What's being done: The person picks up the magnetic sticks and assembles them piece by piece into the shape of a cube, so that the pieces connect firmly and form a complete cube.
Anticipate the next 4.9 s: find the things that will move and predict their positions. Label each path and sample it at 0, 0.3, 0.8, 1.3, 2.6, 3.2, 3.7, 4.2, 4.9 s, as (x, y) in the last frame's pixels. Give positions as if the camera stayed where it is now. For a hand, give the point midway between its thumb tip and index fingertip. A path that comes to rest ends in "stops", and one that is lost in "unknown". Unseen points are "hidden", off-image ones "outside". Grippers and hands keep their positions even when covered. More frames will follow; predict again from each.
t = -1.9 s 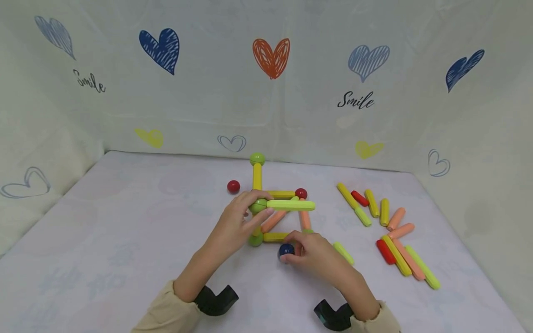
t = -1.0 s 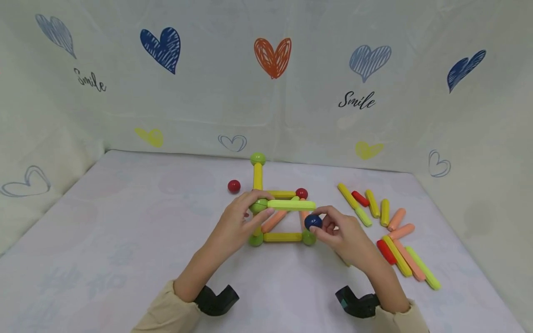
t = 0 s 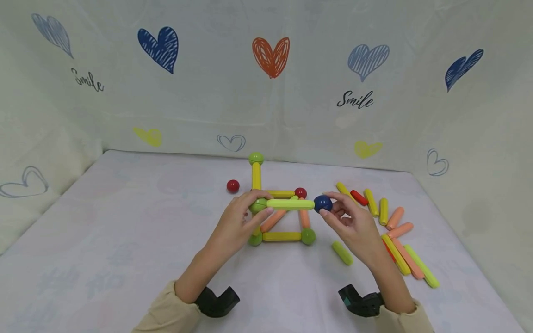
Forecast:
short salmon magnetic stick: (401, 229) (401, 229) (401, 229) (401, 229) (404, 229) (402, 214) (368, 207) (331, 216) (315, 223)
right hand: (321, 206) (331, 204) (367, 198) (404, 207) (409, 225) (404, 212) (367, 204) (327, 216) (311, 224)

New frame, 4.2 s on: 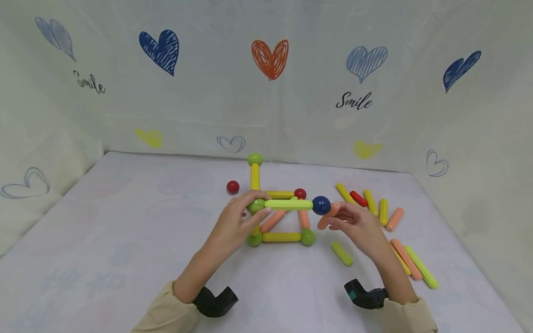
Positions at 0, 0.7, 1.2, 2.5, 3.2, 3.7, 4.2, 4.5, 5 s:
short salmon magnetic stick: (329, 216) (314, 223) stops
short lime magnetic stick: (342, 253) (342, 253) (342, 253) (326, 252) (278, 224) (274, 220) stops
right hand: (326, 216) (309, 224) (312, 226) (328, 262) (277, 233) (273, 229) (275, 230) (284, 242) (323, 233)

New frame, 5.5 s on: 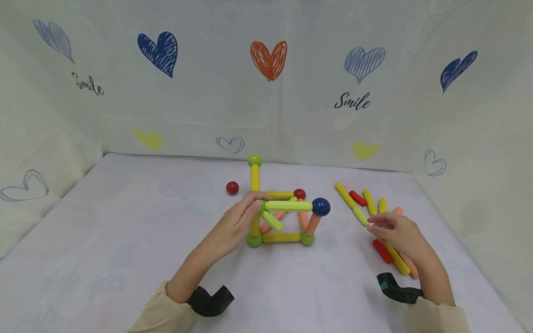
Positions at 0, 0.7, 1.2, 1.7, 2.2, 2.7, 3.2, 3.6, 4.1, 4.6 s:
long yellow magnetic stick: (396, 257) (394, 255) (395, 255) (394, 249) (375, 228) (304, 237) (290, 234) (290, 232) (289, 230) (289, 228)
right hand: (367, 227) (384, 242) (385, 245) (386, 237) (370, 218) (299, 241) (281, 237) (281, 235) stops

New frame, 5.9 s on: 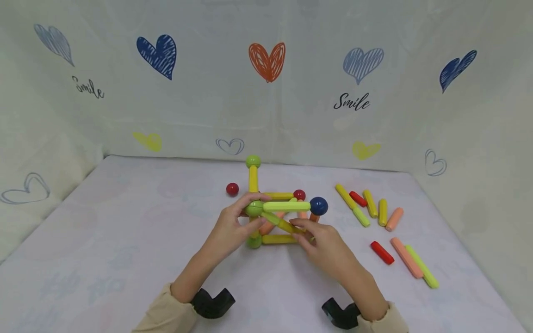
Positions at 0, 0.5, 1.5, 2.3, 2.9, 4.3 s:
partly built magnetic cube frame: (276, 211) (277, 211) (280, 212) (281, 213) (285, 212) (284, 203)
dark blue magnetic ball: (318, 206) (318, 206) (302, 227) (300, 230) (300, 230) (259, 206)
short salmon magnetic stick: (314, 220) (314, 220) (297, 246) hidden hidden (258, 227)
short lime magnetic stick: (271, 218) (271, 218) (261, 211) (259, 210) (262, 206) hidden
long yellow magnetic stick: (290, 228) (291, 229) (278, 237) (277, 242) hidden hidden
left hand: (265, 211) (256, 211) (249, 194) (300, 235) (301, 237) (262, 208)
right hand: (290, 235) (309, 234) (291, 262) (317, 230) (318, 234) (310, 239)

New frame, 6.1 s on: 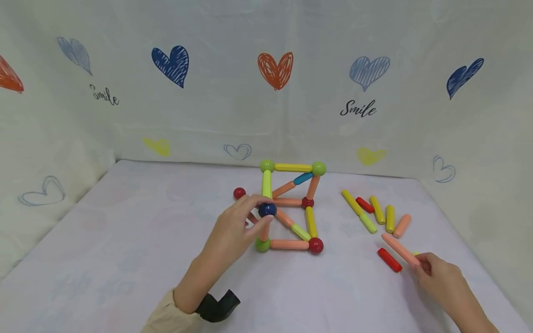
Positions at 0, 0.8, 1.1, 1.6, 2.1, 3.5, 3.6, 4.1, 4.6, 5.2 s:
long salmon magnetic stick: (401, 251) (338, 210) (317, 209) (300, 211) stops
red magnetic ball: (239, 193) (239, 193) (239, 193) (239, 193) (239, 193) (239, 193) (239, 193) (240, 193) (239, 198) (240, 226)
left hand: (269, 213) (270, 213) (270, 213) (270, 213) (271, 213) (235, 191) (236, 192) (236, 194) (236, 201) (237, 231)
right hand: (415, 265) (352, 220) (330, 218) (313, 219) stops

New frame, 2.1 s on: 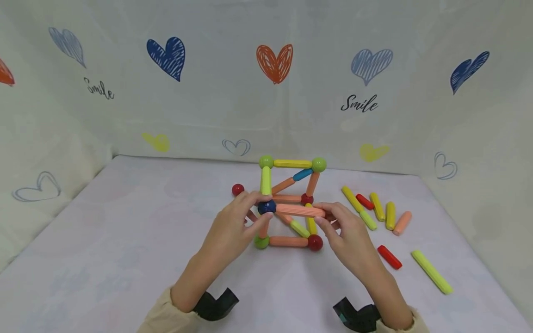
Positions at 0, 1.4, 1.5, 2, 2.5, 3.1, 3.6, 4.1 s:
red magnetic ball: (238, 190) (238, 190) (238, 190) (238, 190) (237, 195) (237, 223) (273, 256) (296, 254)
left hand: (269, 210) (234, 188) (235, 189) (234, 190) (234, 198) (235, 228) (272, 262) (298, 260)

